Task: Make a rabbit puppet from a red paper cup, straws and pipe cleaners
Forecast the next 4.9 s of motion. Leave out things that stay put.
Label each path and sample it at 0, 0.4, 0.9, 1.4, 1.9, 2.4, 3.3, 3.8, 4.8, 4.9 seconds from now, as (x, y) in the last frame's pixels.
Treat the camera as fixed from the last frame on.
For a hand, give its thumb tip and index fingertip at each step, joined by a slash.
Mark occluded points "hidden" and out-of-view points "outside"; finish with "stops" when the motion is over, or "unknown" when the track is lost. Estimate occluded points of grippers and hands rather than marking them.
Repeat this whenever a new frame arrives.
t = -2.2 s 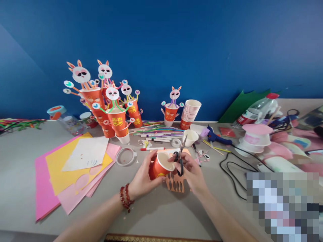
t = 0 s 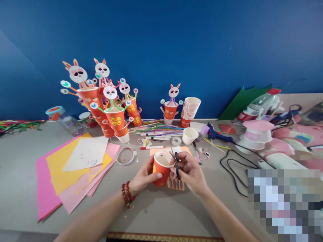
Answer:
red paper cup: (162, 169) (163, 170) (161, 175) (157, 164) (157, 164) (155, 165) (157, 162) (155, 173) (161, 197) (163, 195)
black-handled scissors: (176, 162) (176, 162) (172, 164) (181, 159) (176, 162) (170, 164) (170, 164) (172, 176) (174, 165) (174, 163)
left hand: (162, 175)/(164, 156) (162, 175)/(165, 158) (159, 171)/(162, 166) (152, 162)/(154, 162) (153, 162)/(152, 164) (153, 162)/(154, 163) (154, 162)/(157, 161) (153, 166)/(155, 168) (160, 177)/(159, 178) (159, 176)/(159, 177)
right hand: (170, 169)/(176, 160) (170, 169)/(176, 161) (168, 172)/(172, 163) (180, 163)/(176, 160) (176, 164)/(173, 155) (169, 167)/(163, 163) (174, 169)/(168, 161) (175, 181)/(167, 175) (173, 168)/(173, 173) (176, 168)/(175, 170)

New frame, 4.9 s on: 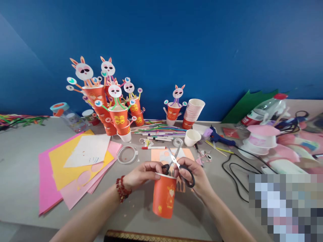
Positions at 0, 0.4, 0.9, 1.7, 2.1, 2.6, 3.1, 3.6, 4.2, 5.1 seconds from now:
red paper cup: (164, 196) (169, 194) (169, 192) (173, 197) (163, 163) (161, 162) (161, 164) (159, 161) stops
black-handled scissors: (177, 165) (176, 164) (174, 162) (179, 165) (204, 166) (182, 174) stops
left hand: (161, 176)/(161, 177) (163, 176)/(162, 177) (163, 175)/(162, 175) (171, 186)/(170, 190) (161, 173)/(167, 174) (160, 169)/(165, 169) (158, 164)/(160, 165) (156, 161)/(157, 163) stops
right hand: (178, 169)/(177, 171) (178, 170)/(183, 175) (177, 166)/(183, 176) (178, 164)/(172, 162) (204, 159)/(197, 157) (177, 166)/(171, 170) (178, 171)/(170, 172) (176, 173)/(169, 177) stops

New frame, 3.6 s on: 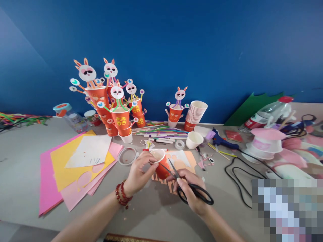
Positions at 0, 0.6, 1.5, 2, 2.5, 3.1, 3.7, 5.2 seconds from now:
red paper cup: (160, 164) (159, 163) (159, 162) (158, 162) (153, 157) (153, 157) (151, 155) (156, 159)
right hand: (178, 176)/(171, 181) (178, 177)/(171, 181) (178, 175)/(171, 181) (178, 175)/(172, 181) (177, 172)/(173, 179) (175, 172)/(169, 179) (176, 167)/(175, 177) (176, 170)/(174, 178)

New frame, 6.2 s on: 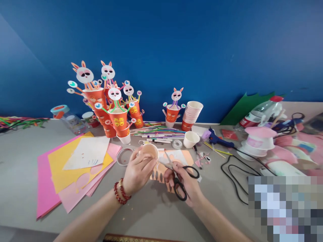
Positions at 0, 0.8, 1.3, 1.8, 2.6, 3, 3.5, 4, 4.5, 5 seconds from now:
red paper cup: (149, 155) (156, 159) (155, 157) (157, 152) (158, 150) (158, 149) (152, 156) (150, 160) (153, 168) (152, 161)
black-handled scissors: (176, 173) (176, 174) (177, 178) (177, 174) (175, 178) (177, 180) (178, 183) (179, 176) (177, 172) (176, 176)
left hand: (152, 164)/(159, 161) (154, 163)/(156, 162) (155, 164)/(156, 164) (155, 165)/(158, 166) (157, 163)/(156, 165) (147, 154)/(149, 153) (152, 170)/(153, 151) (156, 172)/(152, 152) (154, 170)/(152, 156) (157, 170)/(154, 158)
right hand: (172, 165)/(173, 174) (173, 167)/(171, 175) (171, 172)/(166, 179) (173, 168)/(168, 177) (170, 173)/(164, 179) (170, 176)/(165, 178) (171, 178)/(167, 186) (175, 167)/(175, 176) (174, 163)/(171, 174) (171, 171)/(167, 178)

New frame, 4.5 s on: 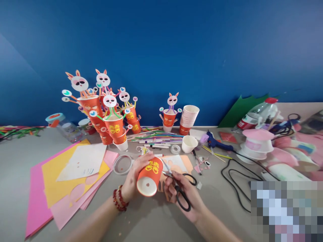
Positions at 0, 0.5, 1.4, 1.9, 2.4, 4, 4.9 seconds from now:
red paper cup: (150, 177) (149, 168) (151, 172) (149, 169) (147, 172) (155, 169) (153, 172)
black-handled scissors: (175, 180) (174, 185) (177, 206) (174, 189) (174, 185) (176, 183) (174, 197)
left hand: (151, 179)/(148, 164) (155, 178)/(151, 165) (153, 180)/(157, 164) (154, 183)/(151, 161) (154, 186)/(149, 161) (141, 167)/(151, 157) (151, 177)/(152, 154)
right hand: (172, 171)/(169, 183) (168, 179)/(165, 187) (165, 193)/(158, 197) (168, 185)/(164, 194) (169, 178)/(170, 186) (173, 179)/(169, 184) (163, 192)/(161, 198)

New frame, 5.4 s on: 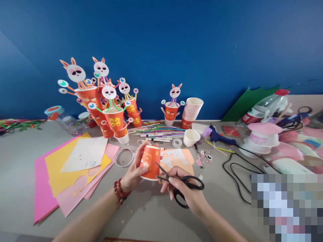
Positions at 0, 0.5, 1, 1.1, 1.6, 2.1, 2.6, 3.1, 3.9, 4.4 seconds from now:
red paper cup: (150, 163) (145, 157) (147, 161) (147, 161) (147, 164) (147, 166) (149, 164) (151, 166) (152, 168) (153, 163)
black-handled scissors: (176, 182) (181, 180) (176, 180) (175, 179) (173, 179) (173, 178) (174, 178) (177, 183) (180, 180) (180, 172)
left hand: (147, 167)/(148, 143) (141, 160)/(141, 140) (146, 170)/(138, 142) (147, 171)/(138, 144) (148, 173)/(140, 147) (148, 173)/(139, 150) (148, 169)/(140, 147) (151, 168)/(151, 149) (143, 151)/(156, 152) (159, 174)/(151, 148)
right hand: (170, 175)/(170, 182) (177, 173)/(171, 177) (173, 172)/(167, 175) (171, 170)/(167, 175) (167, 174)/(165, 177) (168, 173)/(168, 182) (168, 174)/(169, 186) (166, 181)/(166, 188) (170, 176)/(169, 185) (176, 166)/(176, 173)

